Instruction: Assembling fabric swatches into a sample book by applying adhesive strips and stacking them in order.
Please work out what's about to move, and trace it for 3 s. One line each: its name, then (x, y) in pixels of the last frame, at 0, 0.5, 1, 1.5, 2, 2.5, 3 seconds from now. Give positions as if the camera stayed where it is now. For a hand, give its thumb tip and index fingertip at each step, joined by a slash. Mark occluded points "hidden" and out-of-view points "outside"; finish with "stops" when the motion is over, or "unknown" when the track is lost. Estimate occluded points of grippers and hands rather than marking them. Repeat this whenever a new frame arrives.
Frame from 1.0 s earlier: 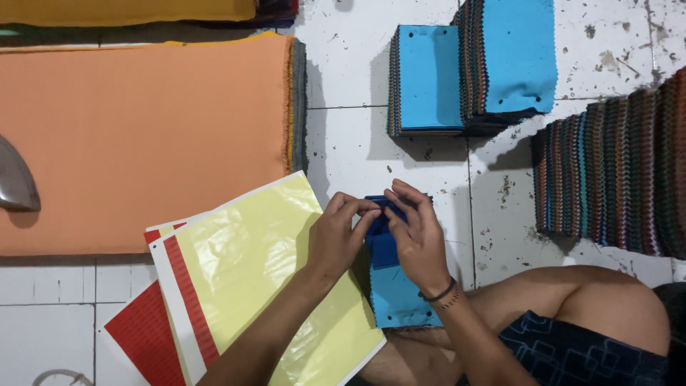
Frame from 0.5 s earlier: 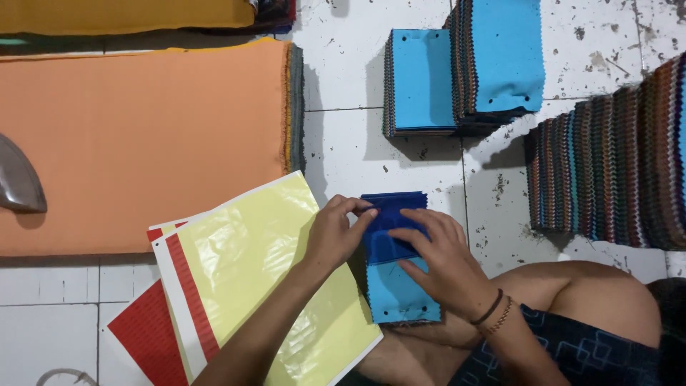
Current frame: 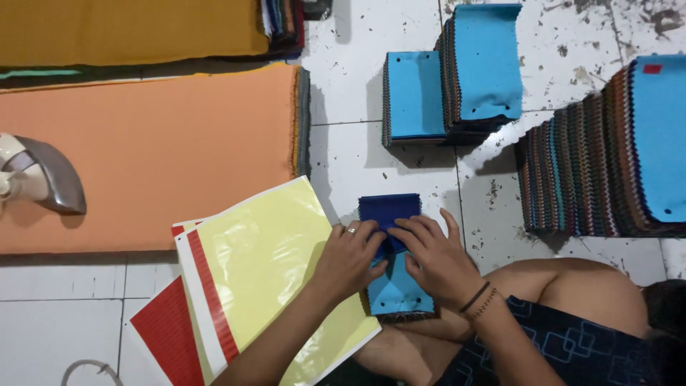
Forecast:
blue fabric swatch booklet: (394, 252) (396, 258) (397, 266) (380, 279) stops
yellow sticker sheet with red label strip: (273, 277) (273, 277) (286, 281) (293, 270) (297, 266) (291, 281) (289, 283)
left hand: (385, 258)/(381, 236) (390, 293)/(385, 279) (283, 375)/(269, 349) outside/(237, 362) outside/(229, 385) outside outside
right hand: (411, 251)/(391, 230) (413, 284)/(399, 272) (411, 328)/(402, 310) outside outside/(240, 385) outside outside

